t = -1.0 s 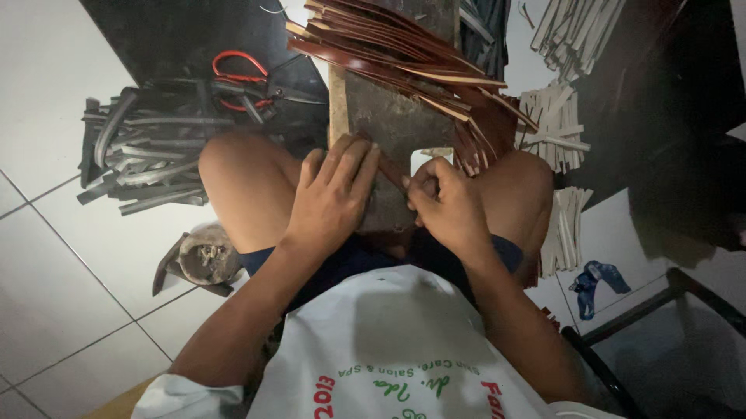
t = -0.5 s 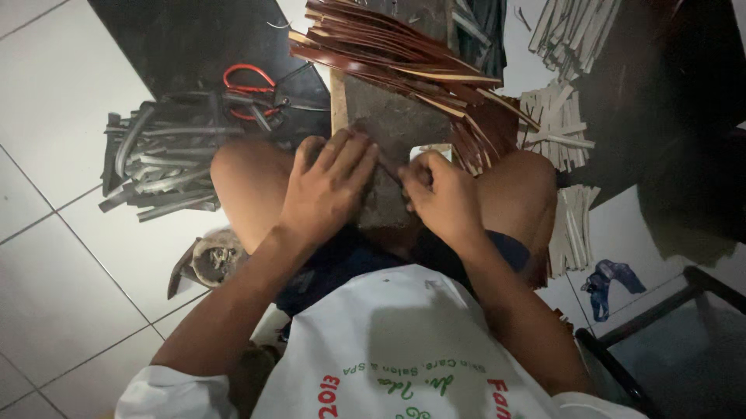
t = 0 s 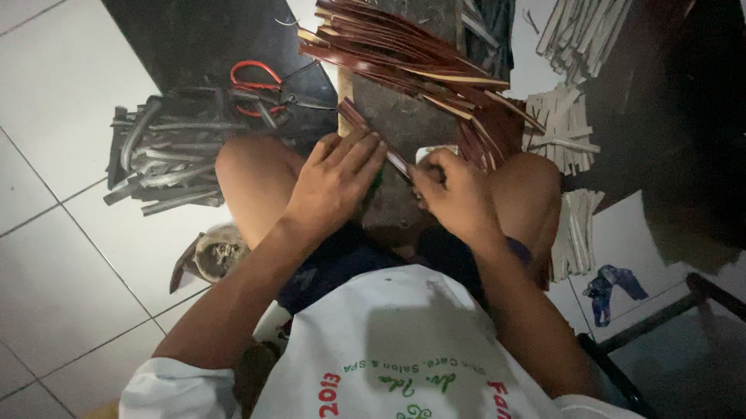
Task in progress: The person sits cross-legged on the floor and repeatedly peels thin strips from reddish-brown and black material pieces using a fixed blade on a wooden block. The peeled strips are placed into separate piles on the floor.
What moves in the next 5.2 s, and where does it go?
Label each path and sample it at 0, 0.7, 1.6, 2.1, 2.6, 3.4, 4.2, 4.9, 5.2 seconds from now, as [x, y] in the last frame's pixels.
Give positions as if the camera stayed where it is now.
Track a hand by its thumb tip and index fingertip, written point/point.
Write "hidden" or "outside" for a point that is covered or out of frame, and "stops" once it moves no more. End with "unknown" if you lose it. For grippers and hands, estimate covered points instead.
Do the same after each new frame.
reddish-brown strip: [393, 157] [394, 162] [381, 139] [376, 136] [380, 141] [380, 142] [383, 143] [373, 188] [400, 228]
left hand: [366, 175]/[380, 142] [369, 182]/[387, 152] [374, 172]/[387, 145] [375, 180]/[396, 155] [400, 203]/[415, 176] [408, 214]/[430, 194] [398, 208]/[418, 180] [390, 211]/[389, 210] [353, 165]/[358, 174]
right hand: [412, 172]/[418, 170] [417, 179]/[428, 181] [427, 181]/[436, 183] [427, 184]/[437, 184] [434, 194]/[443, 190] [447, 202]/[456, 195] [444, 204]/[450, 186] [434, 263]/[431, 256] [457, 302]/[452, 298]

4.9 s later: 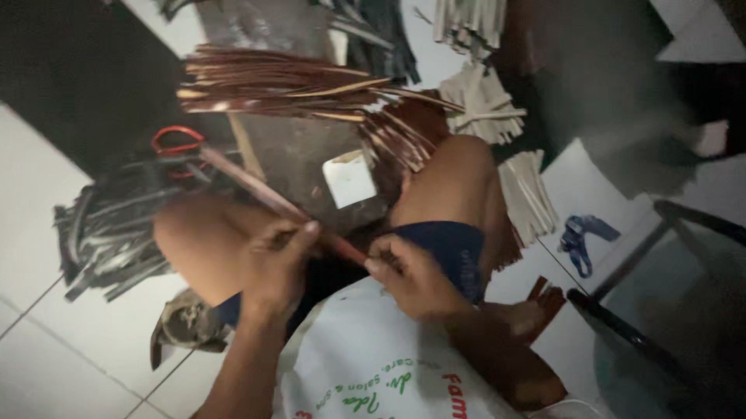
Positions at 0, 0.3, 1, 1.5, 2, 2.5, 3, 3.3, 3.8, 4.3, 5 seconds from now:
reddish-brown strip: [289, 212] [323, 242] [565, 15] hidden hidden hidden hidden hidden hidden hidden hidden
reddish-brown strip: hidden hidden hidden hidden hidden [470, 68] [503, 104] [459, 128] [338, 160] [317, 173] [305, 171]
black strip: hidden hidden hidden hidden hidden outside outside [326, 172] [328, 185] [295, 176] hidden
left hand: [312, 228]/[313, 227] [255, 197]/[264, 203] [284, 186]/[290, 182] [258, 196]/[270, 188] [200, 15]/outside outside outside [307, 199]/[320, 166] [308, 211]/[315, 185] [283, 192]/[275, 166] [269, 177]/[260, 153]
right hand: [370, 265]/[370, 260] [404, 297]/[401, 294] [561, 74]/[558, 70] [424, 87]/[425, 67] [416, 60]/[413, 49] [471, 92]/[477, 85] [492, 132]/[499, 120] [463, 141]/[465, 137] [350, 163]/[346, 156] [321, 172]/[323, 170] [321, 173]/[322, 175]

